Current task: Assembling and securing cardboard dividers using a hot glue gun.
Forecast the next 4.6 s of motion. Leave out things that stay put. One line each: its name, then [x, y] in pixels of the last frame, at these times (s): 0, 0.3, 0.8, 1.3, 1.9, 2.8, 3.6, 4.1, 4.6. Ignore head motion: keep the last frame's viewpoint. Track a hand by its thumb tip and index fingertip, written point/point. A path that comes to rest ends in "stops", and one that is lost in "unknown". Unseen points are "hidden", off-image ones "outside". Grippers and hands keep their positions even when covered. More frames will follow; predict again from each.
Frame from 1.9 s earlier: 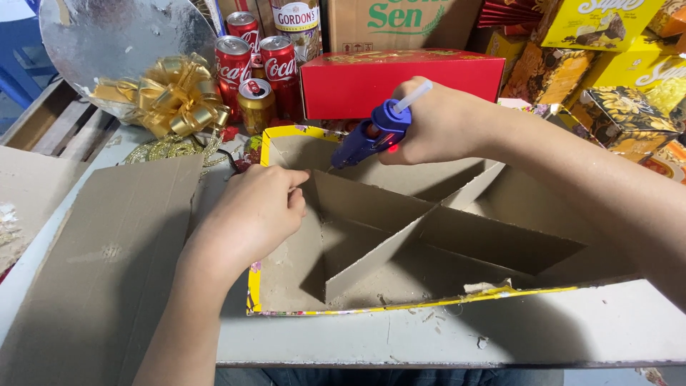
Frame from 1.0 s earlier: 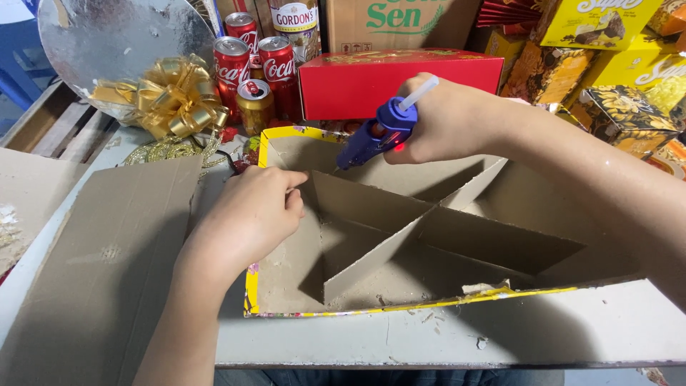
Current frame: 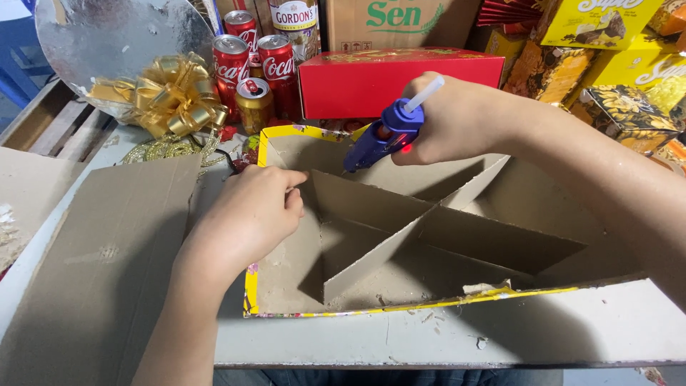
blue hot glue gun: [386, 134] [386, 138] [391, 132] [391, 137] [394, 138] [398, 139] [404, 135] [408, 132] [408, 137]
right hand: [403, 156]/[430, 138] [403, 158]/[434, 139] [409, 154]/[439, 136] [410, 157]/[440, 136] [414, 158]/[442, 137] [420, 158]/[445, 138] [428, 155]/[451, 131] [431, 153]/[451, 129] [431, 156]/[452, 138]

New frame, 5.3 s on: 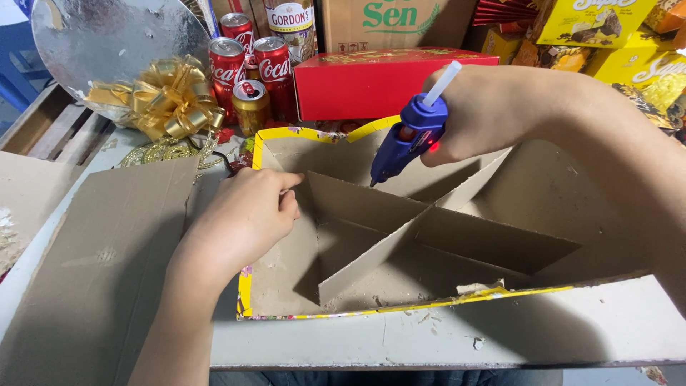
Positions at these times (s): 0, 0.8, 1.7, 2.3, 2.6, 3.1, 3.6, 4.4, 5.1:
blue hot glue gun: [409, 136] [413, 135] [420, 134] [430, 116] [435, 132] [432, 140] [431, 143] [434, 144] [440, 142]
right hand: [435, 151]/[428, 143] [441, 151]/[438, 142] [451, 152]/[451, 143] [457, 138]/[457, 128] [455, 153]/[462, 144] [453, 160]/[470, 144] [453, 161]/[475, 144] [454, 161]/[472, 150] [457, 163]/[451, 156]

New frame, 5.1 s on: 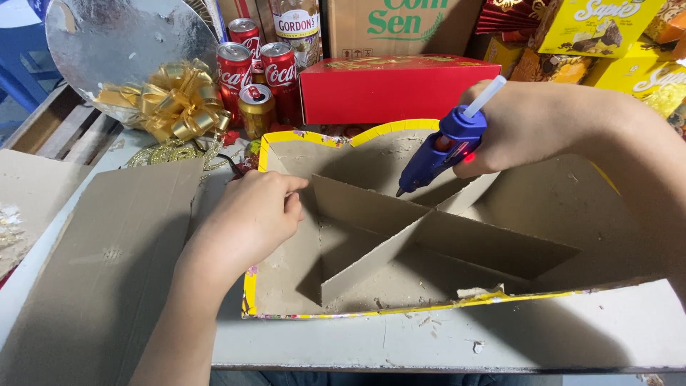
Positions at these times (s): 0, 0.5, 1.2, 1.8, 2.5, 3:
blue hot glue gun: [443, 148] [447, 145] [444, 153] [452, 147] [465, 139] [456, 152]
right hand: [460, 168]/[454, 161] [465, 165]/[449, 155] [462, 173]/[447, 167] [467, 168]/[441, 155] [481, 165]/[480, 148] [456, 175]/[421, 147]

